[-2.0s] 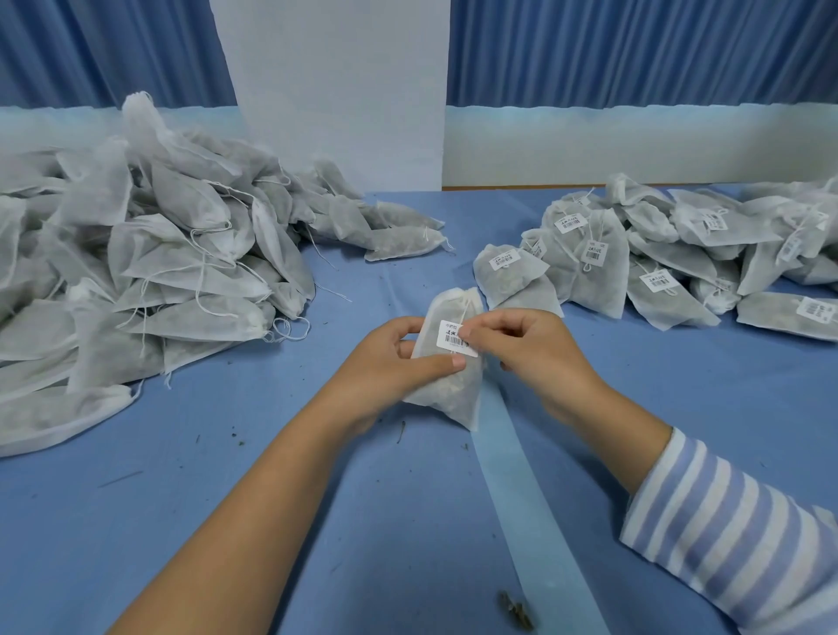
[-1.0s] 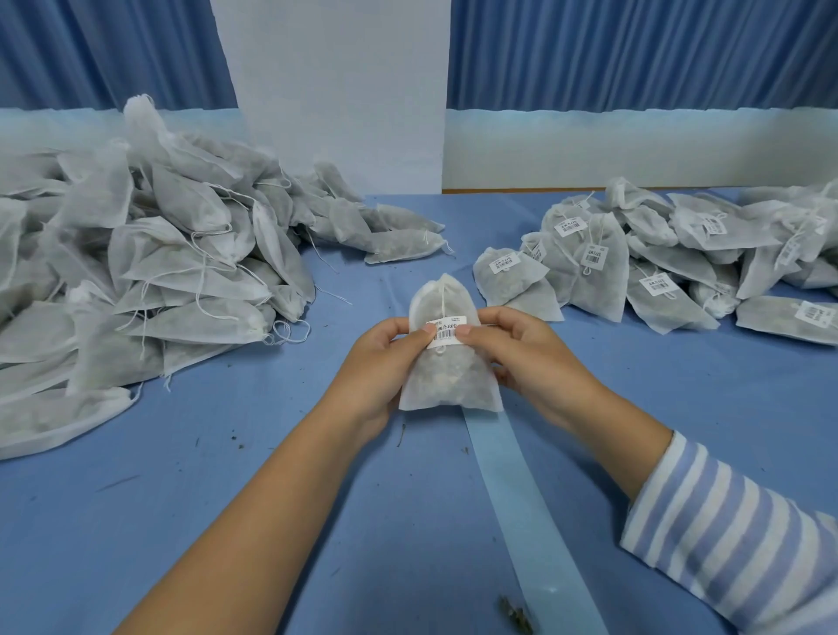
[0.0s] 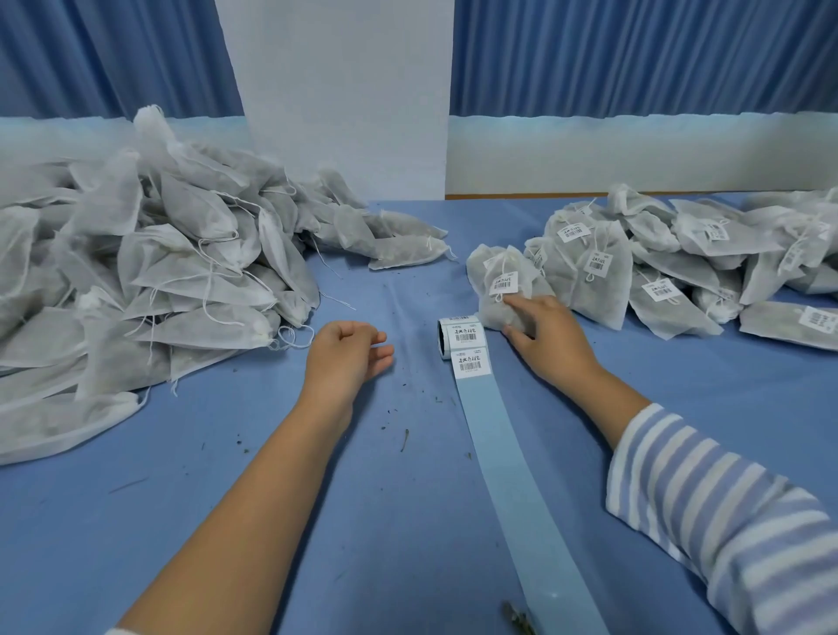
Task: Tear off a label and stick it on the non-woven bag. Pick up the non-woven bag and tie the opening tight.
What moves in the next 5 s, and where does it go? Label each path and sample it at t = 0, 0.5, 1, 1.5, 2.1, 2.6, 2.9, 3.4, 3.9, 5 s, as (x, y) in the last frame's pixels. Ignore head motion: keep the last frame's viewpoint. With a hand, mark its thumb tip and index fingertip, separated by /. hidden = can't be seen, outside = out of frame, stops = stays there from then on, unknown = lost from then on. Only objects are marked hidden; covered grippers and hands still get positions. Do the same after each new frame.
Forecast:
white non-woven drawstring bag: (212, 329) (212, 329) (289, 307) (384, 307) (406, 310) (405, 338) (394, 337) (400, 386) (376, 413) (383, 399)
left hand: (366, 331)/(371, 331) (304, 297)/(316, 327) (340, 293)/(358, 325) (383, 297)/(424, 324) (410, 311)/(415, 352) (432, 330)/(430, 315) (400, 329)/(406, 317) (432, 322)/(453, 337) (433, 341)/(448, 365) (427, 330)/(438, 341)
right hand: (505, 328)/(504, 297) (506, 307)/(491, 293) (497, 308)/(477, 305) (419, 335)/(428, 327) (436, 325)/(435, 324) (441, 323)/(445, 324) (438, 335)/(435, 340) (442, 322)/(431, 321) (443, 323)/(440, 321) (445, 345)/(445, 349)

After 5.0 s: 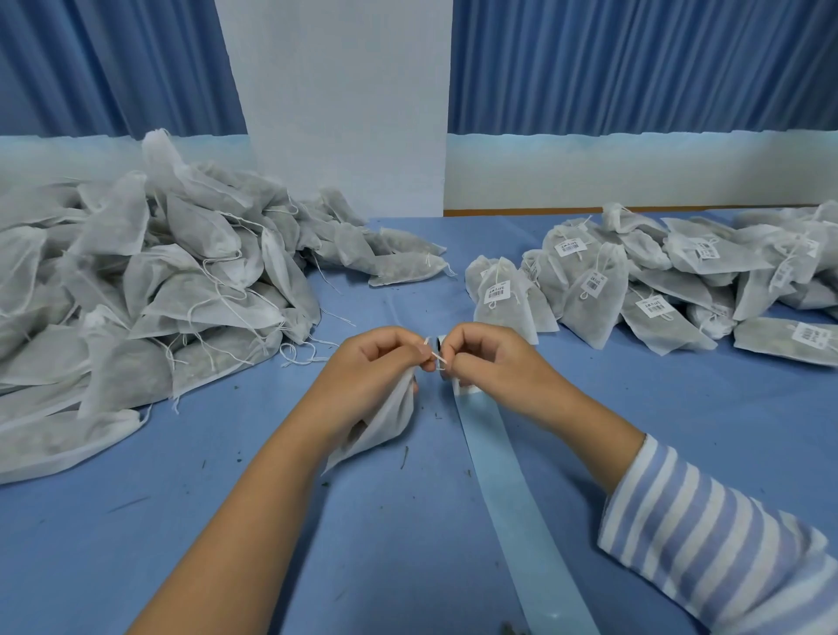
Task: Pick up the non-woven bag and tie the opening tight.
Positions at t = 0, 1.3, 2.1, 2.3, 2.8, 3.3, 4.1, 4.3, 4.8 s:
white non-woven drawstring bag: (384, 418) (370, 424) (375, 422) (379, 428) (398, 426) (316, 412) (385, 413) (405, 383) (416, 373)
left hand: (427, 348)/(437, 359) (422, 351)/(431, 365) (409, 347)/(434, 348) (424, 367)/(453, 366) (428, 354)/(439, 369) (421, 342)/(428, 348) (398, 369)/(385, 380) (400, 332)/(385, 353) (428, 355)/(430, 355)
right hand: (444, 363)/(444, 367) (440, 357)/(439, 355) (437, 354)/(435, 353) (439, 354)/(436, 355) (468, 324)/(466, 334) (458, 342)/(445, 344) (484, 302)/(482, 308) (439, 338)/(437, 342) (429, 372)/(425, 372)

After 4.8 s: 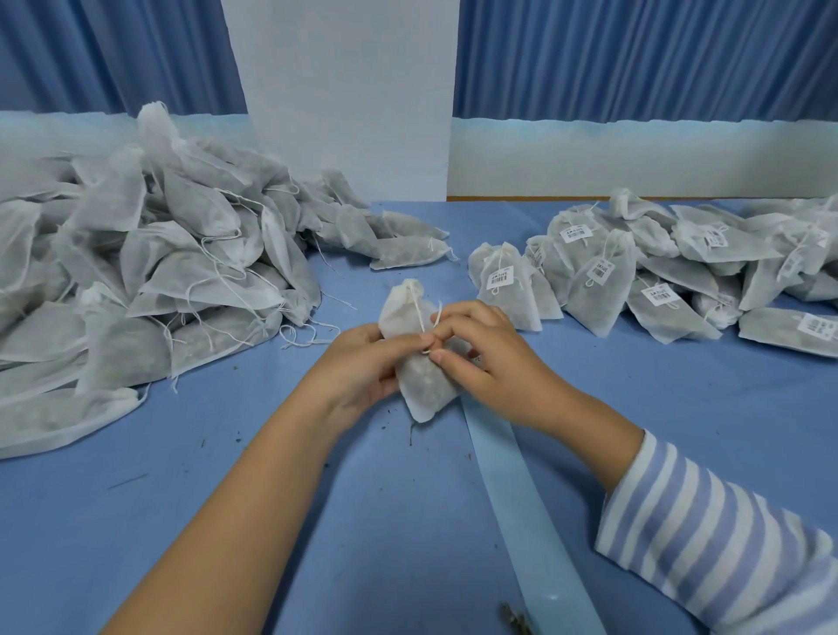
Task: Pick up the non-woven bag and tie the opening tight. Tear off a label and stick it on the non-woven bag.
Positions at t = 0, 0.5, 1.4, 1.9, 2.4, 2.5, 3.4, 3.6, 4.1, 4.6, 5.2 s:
white non-woven drawstring bag: (418, 356) (396, 379) (413, 404) (414, 401) (416, 405) (417, 406) (438, 375) (437, 376) (445, 390) (451, 361) (432, 340)
white barcode label: (466, 370) (463, 374) (473, 399) (479, 394) (492, 383) (496, 346) (494, 281) (462, 327) (452, 347) (446, 331) (424, 314)
left hand: (430, 339)/(432, 339) (396, 365)/(392, 363) (415, 389)/(425, 388) (421, 391)/(432, 391) (421, 392)/(432, 389) (420, 393)/(434, 391) (443, 358)/(432, 369) (443, 359)/(431, 371) (463, 360)/(459, 364) (434, 314)/(454, 331) (402, 301)/(426, 330)
right hand: (431, 356)/(426, 356) (472, 381)/(459, 368) (474, 401)/(466, 386) (474, 401)/(469, 386) (489, 379)/(493, 379) (493, 341)/(499, 342) (497, 287)/(496, 276) (470, 315)/(467, 322) (456, 345)/(459, 345) (454, 323)/(451, 348) (443, 339)/(452, 285)

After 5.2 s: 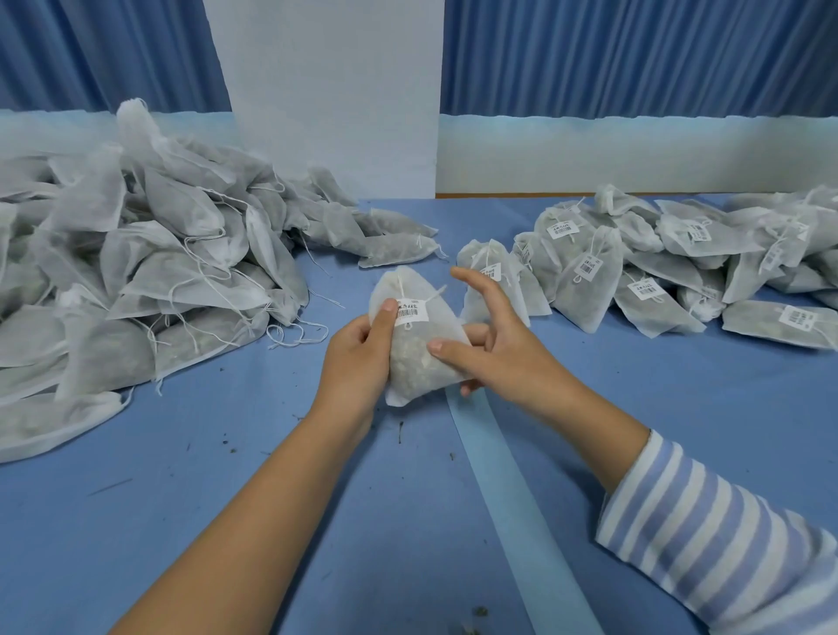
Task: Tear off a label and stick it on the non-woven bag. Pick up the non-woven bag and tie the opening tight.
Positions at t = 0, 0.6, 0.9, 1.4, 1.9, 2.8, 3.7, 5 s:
white non-woven drawstring bag: (418, 338) (510, 288) stops
white non-woven drawstring bag: (204, 338) (204, 338) (204, 338) (204, 338) (178, 343) (401, 338) (369, 358) (371, 385)
white barcode label: (410, 312) (513, 275) stops
left hand: (389, 299)/(413, 327) (351, 297)/(390, 323) (357, 321)/(371, 325) (276, 308)/(287, 322) (261, 312)/(259, 314) (362, 309)/(368, 309) (361, 318)/(365, 297) (416, 333)/(417, 353)
right hand: (430, 336)/(439, 282) (491, 327)/(508, 294) (491, 320)/(512, 295) (440, 334)/(426, 331) (435, 343)/(421, 343) (423, 313)/(431, 339) (414, 326)/(414, 330) (420, 340)/(413, 338)

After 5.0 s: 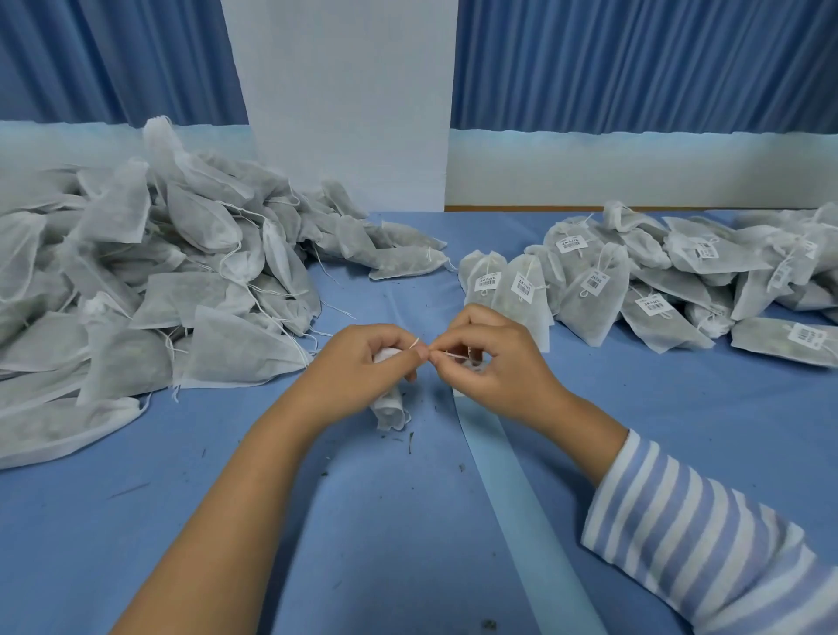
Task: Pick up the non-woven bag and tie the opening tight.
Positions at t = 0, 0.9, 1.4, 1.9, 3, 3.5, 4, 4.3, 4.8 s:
white non-woven drawstring bag: (389, 397) (397, 394) (397, 397) (394, 399) (395, 400) (399, 408) (428, 419) (409, 424) (404, 414)
left hand: (428, 345)/(429, 365) (427, 336)/(432, 358) (429, 335)/(426, 352) (435, 350)/(429, 368) (423, 341)/(428, 356) (420, 357)/(450, 362) (438, 338)/(435, 346) (424, 332)/(424, 335) (421, 327)/(427, 335)
right hand: (431, 352)/(425, 350) (430, 345)/(420, 346) (444, 334)/(446, 327) (432, 354)/(429, 362) (431, 358)/(429, 352) (441, 342)/(437, 338) (459, 315)/(458, 321) (454, 331)/(460, 330) (453, 323)/(456, 325)

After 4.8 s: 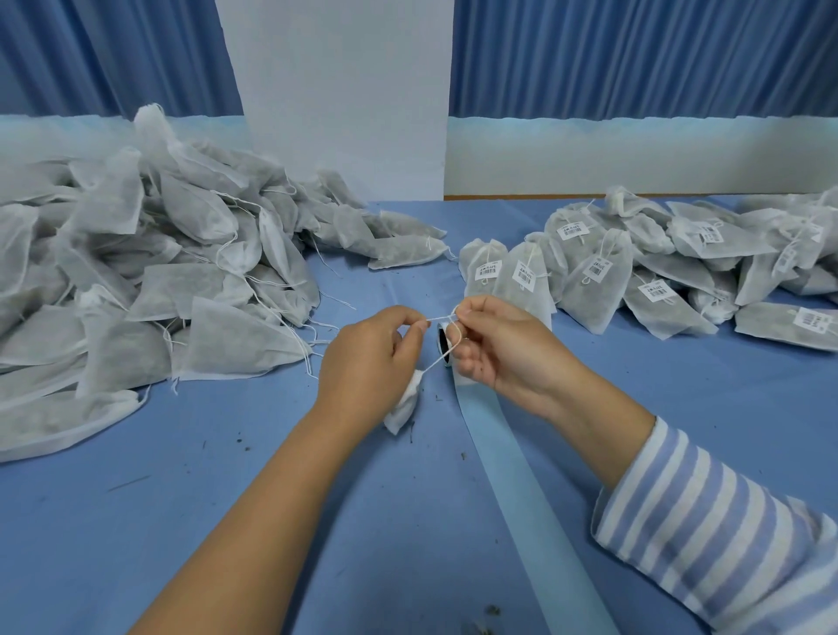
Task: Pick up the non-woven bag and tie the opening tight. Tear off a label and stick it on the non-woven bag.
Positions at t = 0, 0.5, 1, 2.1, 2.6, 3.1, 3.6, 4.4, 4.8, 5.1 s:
white non-woven drawstring bag: (405, 403) (417, 398) (406, 367) (398, 347) (407, 365) (420, 376) (421, 377) (427, 376) (463, 386) (454, 368)
white barcode label: (471, 371) (471, 371) hidden (465, 375) (463, 392) (465, 401) (462, 404) (491, 348) (488, 307) (485, 277)
left hand: (421, 316)/(428, 324) (437, 361)/(440, 366) (397, 302)/(375, 336) (388, 327)/(389, 337) (400, 353)/(428, 352) (411, 363)/(430, 362) (414, 364)/(433, 363) (416, 365)/(433, 366) (465, 370)/(471, 371) (452, 365)/(455, 369)
right hand: (454, 312)/(456, 313) (505, 272)/(509, 278) (429, 349)/(426, 348) (477, 364)/(467, 361) (466, 397)/(457, 385) (472, 394)/(465, 389) (465, 400)/(463, 392) (492, 343)/(497, 344) (458, 337)/(461, 278) (477, 308)/(483, 268)

